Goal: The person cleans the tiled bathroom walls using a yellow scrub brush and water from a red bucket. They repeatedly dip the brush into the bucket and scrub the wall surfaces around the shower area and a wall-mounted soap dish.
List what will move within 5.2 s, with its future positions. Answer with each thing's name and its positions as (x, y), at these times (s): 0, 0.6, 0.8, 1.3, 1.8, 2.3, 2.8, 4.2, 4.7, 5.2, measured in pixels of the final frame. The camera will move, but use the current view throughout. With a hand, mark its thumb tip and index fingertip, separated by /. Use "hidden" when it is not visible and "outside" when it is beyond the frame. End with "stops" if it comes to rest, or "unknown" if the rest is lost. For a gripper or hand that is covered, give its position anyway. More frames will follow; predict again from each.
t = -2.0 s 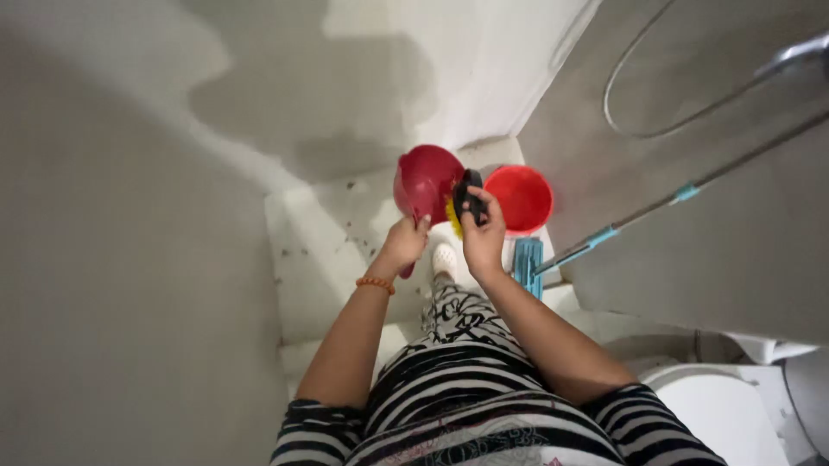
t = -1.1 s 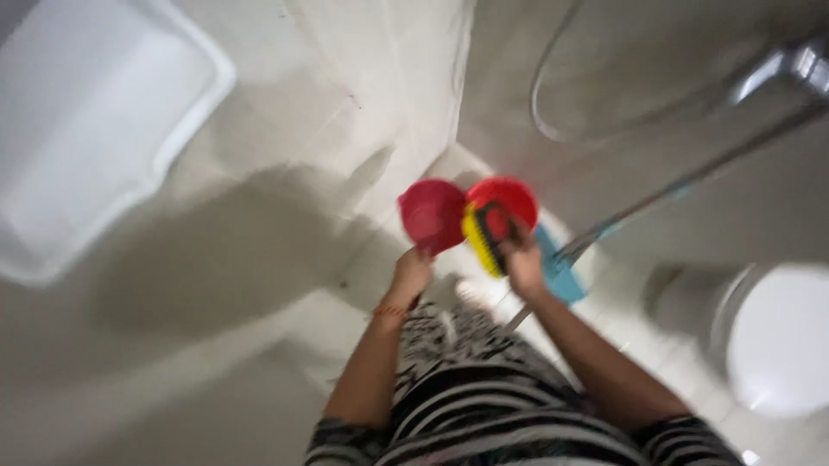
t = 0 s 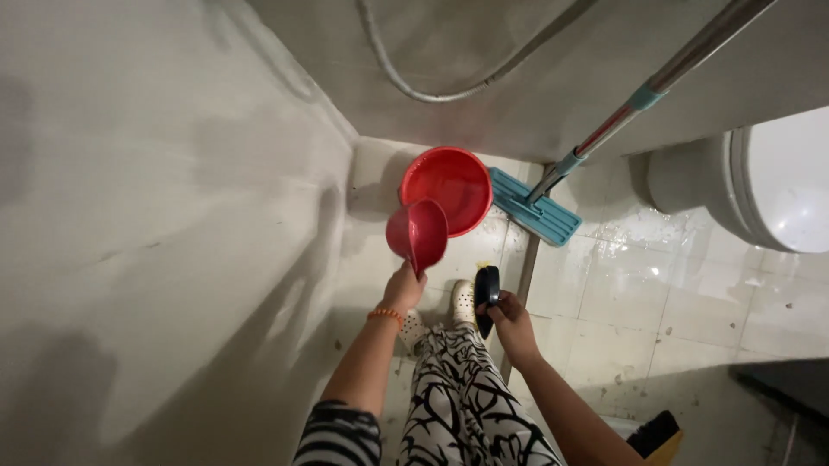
dark red water dipper: (417, 234) (419, 205) (431, 209) (437, 211) (408, 236) (345, 204) (313, 155) (315, 97) (304, 81) (298, 91)
yellow scrub brush with black handle: (486, 298) (502, 280) (505, 278) (504, 275) (513, 268) (423, 219) (321, 74) outside outside outside
left hand: (425, 274)/(417, 264) (416, 228)/(417, 238) (429, 231)/(424, 241) (421, 248)/(421, 257) (412, 309)/(401, 305) (339, 280)/(352, 292) (322, 233)/(332, 247) (288, 187)/(300, 212) (281, 175)/(297, 198) (268, 183)/(283, 198)
right hand: (492, 310)/(489, 295) (508, 292)/(505, 279) (511, 288)/(508, 276) (508, 279)/(508, 278) (491, 288)/(493, 264) (442, 223)/(427, 176) (362, 5)/(344, 76) outside/(412, 5) outside outside

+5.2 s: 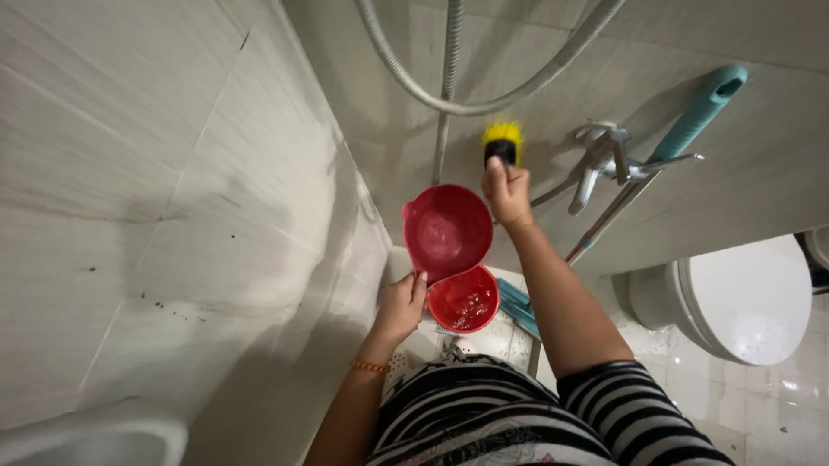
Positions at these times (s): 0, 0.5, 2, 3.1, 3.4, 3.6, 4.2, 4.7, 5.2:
dark red water dipper: (447, 233) (442, 233) (441, 250) (402, 241) (386, 239) (384, 243) (383, 249) stops
yellow scrub brush with black handle: (501, 150) (475, 146) (556, 128) (467, 178) (426, 135) (420, 159) (398, 145) (412, 165) (445, 140)
left hand: (425, 274)/(425, 283) (422, 275)/(420, 295) (419, 289)/(418, 310) (387, 286)/(395, 302) (374, 282)/(386, 298) (371, 287)/(381, 304) (369, 294)/(378, 311) stops
right hand: (496, 159)/(494, 189) (462, 161)/(469, 185) (547, 138)/(528, 168) (449, 191)/(449, 206) (403, 149)/(410, 167) (397, 169)/(405, 186) (377, 163)/(385, 169) (392, 180)/(401, 188) (430, 152)/(431, 174)

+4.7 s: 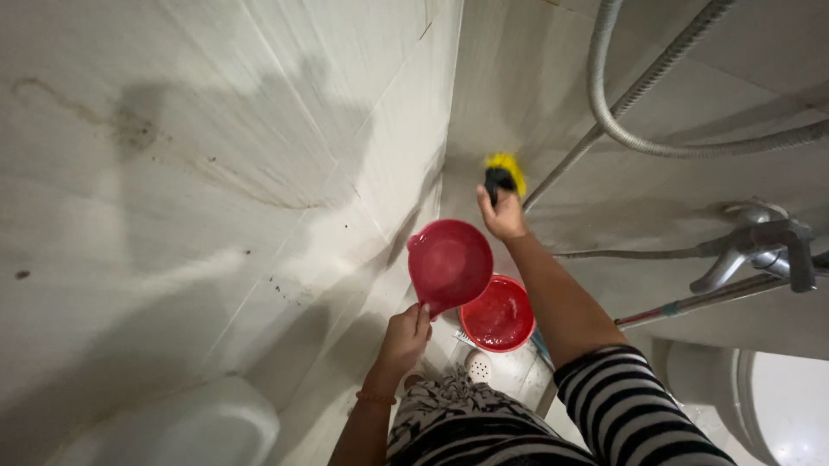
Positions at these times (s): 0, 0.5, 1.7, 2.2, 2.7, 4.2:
dark red water dipper: (449, 263) (452, 259) (456, 274) (472, 296) (472, 288) (442, 262)
yellow scrub brush with black handle: (503, 179) (554, 166) (486, 242) (483, 281) (489, 236) (523, 177)
left hand: (427, 305)/(434, 321) (430, 302)/(436, 317) (441, 306)/(441, 320) (467, 326)/(461, 337) (458, 316)/(456, 333) (422, 305)/(429, 321)
right hand: (478, 189)/(483, 198) (535, 175)/(526, 196) (477, 213)/(477, 237) (470, 249)/(472, 261) (486, 225)/(467, 243) (505, 185)/(503, 202)

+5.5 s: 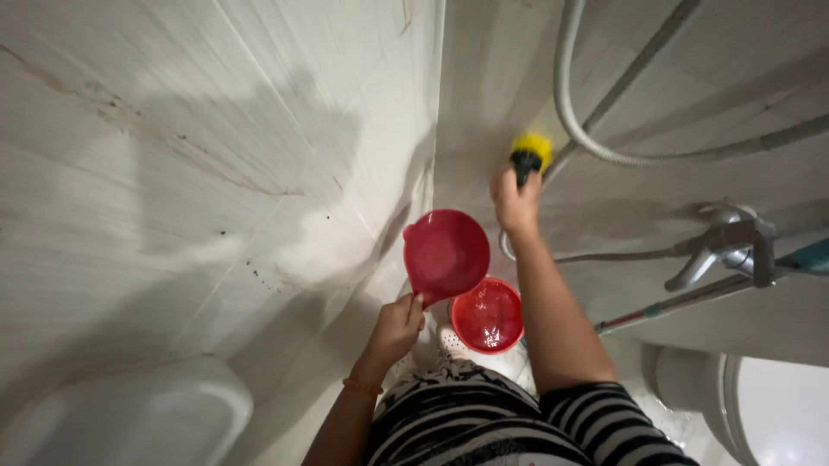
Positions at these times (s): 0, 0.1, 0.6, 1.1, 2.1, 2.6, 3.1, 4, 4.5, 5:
dark red water dipper: (446, 254) (446, 253) (460, 242) (443, 251) (457, 262) (443, 234) (439, 238) (452, 241) (463, 254) (514, 260)
yellow scrub brush with black handle: (527, 159) (519, 176) (533, 146) (508, 141) (455, 242) (512, 48) (464, 29) (521, 61) (530, 185) (679, 190)
left hand: (421, 297)/(423, 312) (423, 296)/(427, 312) (434, 283)/(435, 302) (418, 291)/(418, 311) (434, 300)/(435, 312) (419, 277)/(423, 294) (415, 281)/(421, 298) (426, 284)/(429, 301) (431, 294)/(433, 309) (470, 294)/(462, 311)
right hand: (507, 167)/(505, 181) (500, 183)/(502, 195) (511, 155)/(506, 175) (485, 148)/(485, 166) (436, 237)/(440, 256) (470, 57)/(472, 93) (464, 36)/(447, 67) (527, 63)/(493, 114) (539, 191)/(528, 224) (698, 198)/(638, 222)

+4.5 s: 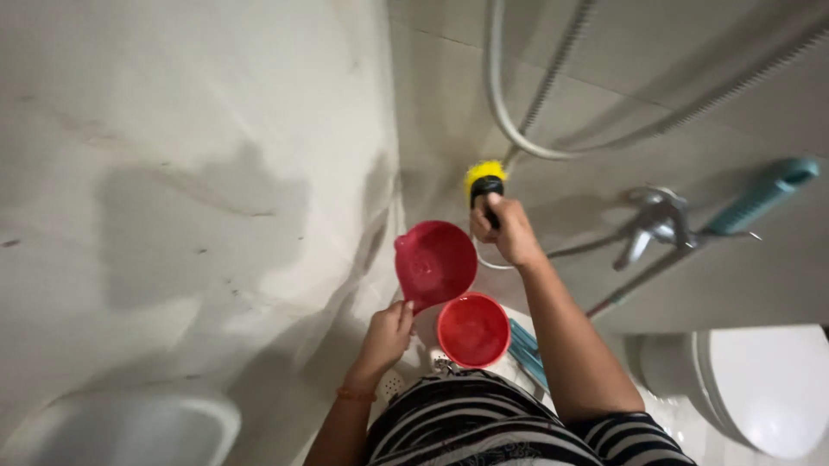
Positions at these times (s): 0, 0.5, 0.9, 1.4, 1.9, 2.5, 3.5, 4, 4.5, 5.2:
dark red water dipper: (435, 261) (483, 260) (489, 271) (496, 304) (541, 337) (645, 349) (680, 328) (685, 329) (690, 324) (714, 330)
yellow scrub brush with black handle: (486, 189) (610, 177) (564, 221) (544, 275) (522, 319) (706, 301) outside outside (795, 291) (826, 307)
left hand: (410, 303)/(414, 318) (446, 297)/(441, 315) (454, 304)/(447, 321) (463, 327)/(455, 344) (494, 361)/(479, 377) (607, 370)/(591, 385) (638, 349)/(620, 368) (643, 348)/(622, 365) (652, 344)/(636, 360) (670, 347)/(650, 362)
right hand: (494, 193)/(489, 225) (626, 181)/(583, 210) (573, 213)/(547, 241) (530, 278)/(520, 299) (504, 309)/(497, 328) (721, 289)/(695, 320) outside outside (802, 300)/(772, 327) outside/(799, 341)

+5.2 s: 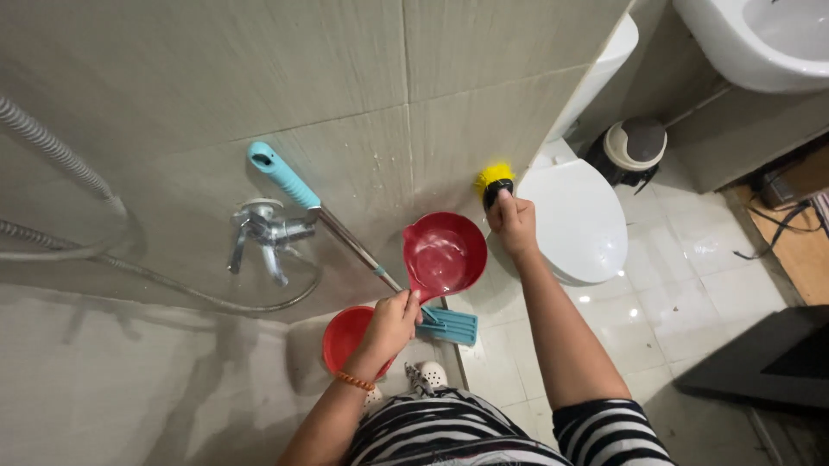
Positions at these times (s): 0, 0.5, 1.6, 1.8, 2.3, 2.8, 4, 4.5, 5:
dark red water dipper: (443, 255) (462, 257) (432, 273) (428, 276) (423, 294) (407, 299) (378, 304) (385, 307) (392, 307)
yellow scrub brush with black handle: (496, 186) (573, 114) (475, 173) (468, 160) (448, 181) (417, 205) (365, 192) (391, 196) (406, 192)
left hand: (418, 294)/(418, 313) (434, 293)/(433, 313) (413, 316)/(415, 333) (407, 321)/(409, 336) (402, 339)/(406, 353) (389, 347)/(394, 361) (356, 351)/(361, 369) (361, 352)/(364, 372) (367, 352)/(371, 372)
right hand: (505, 190)/(500, 222) (622, 114)/(593, 160) (475, 186)/(478, 217) (484, 169)/(479, 208) (449, 191)/(458, 223) (416, 216)/(430, 242) (387, 186)/(385, 230) (386, 212)/(397, 236) (390, 211)/(406, 227)

